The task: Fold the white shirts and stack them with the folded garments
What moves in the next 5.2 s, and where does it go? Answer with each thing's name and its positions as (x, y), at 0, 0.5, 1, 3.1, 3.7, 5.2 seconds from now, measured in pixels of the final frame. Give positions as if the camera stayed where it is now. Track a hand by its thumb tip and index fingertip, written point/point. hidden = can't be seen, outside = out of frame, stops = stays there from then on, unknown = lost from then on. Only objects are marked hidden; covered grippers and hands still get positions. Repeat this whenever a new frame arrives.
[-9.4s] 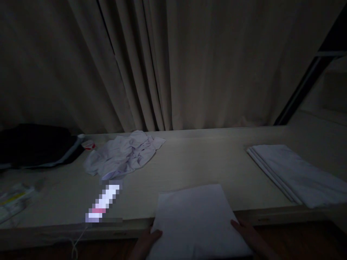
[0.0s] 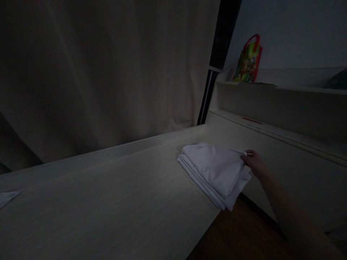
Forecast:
folded white shirt: (218, 165) (215, 161) (210, 156) outside hidden outside
stack of folded white garments: (216, 189) (216, 189) (216, 189) (198, 203) (167, 232) (167, 232)

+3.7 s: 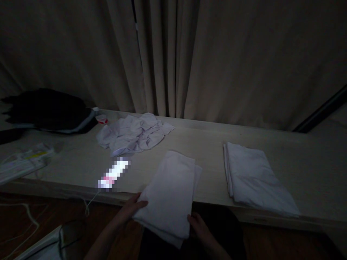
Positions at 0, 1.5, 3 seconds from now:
folded white shirt: (169, 196) (175, 177) (174, 182)
left hand: (146, 200)/(146, 194) (162, 191)/(160, 187) (158, 200)/(160, 206)
right hand: (188, 214)/(187, 214) (194, 188)/(193, 172) (198, 163)/(201, 161)

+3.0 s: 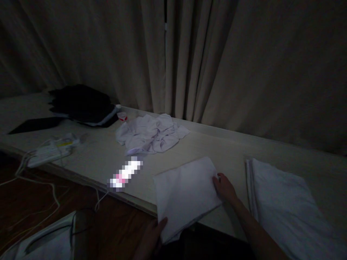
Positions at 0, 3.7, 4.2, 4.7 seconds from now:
folded white shirt: (186, 195) hidden (324, 172) (308, 200)

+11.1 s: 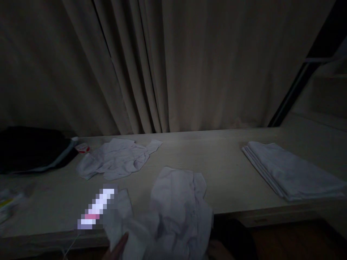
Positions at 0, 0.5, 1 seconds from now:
crumpled white shirt: (165, 217) (168, 188) (191, 181)
right hand: (208, 230)/(206, 229) (262, 141)/(263, 144) (231, 151)/(230, 148)

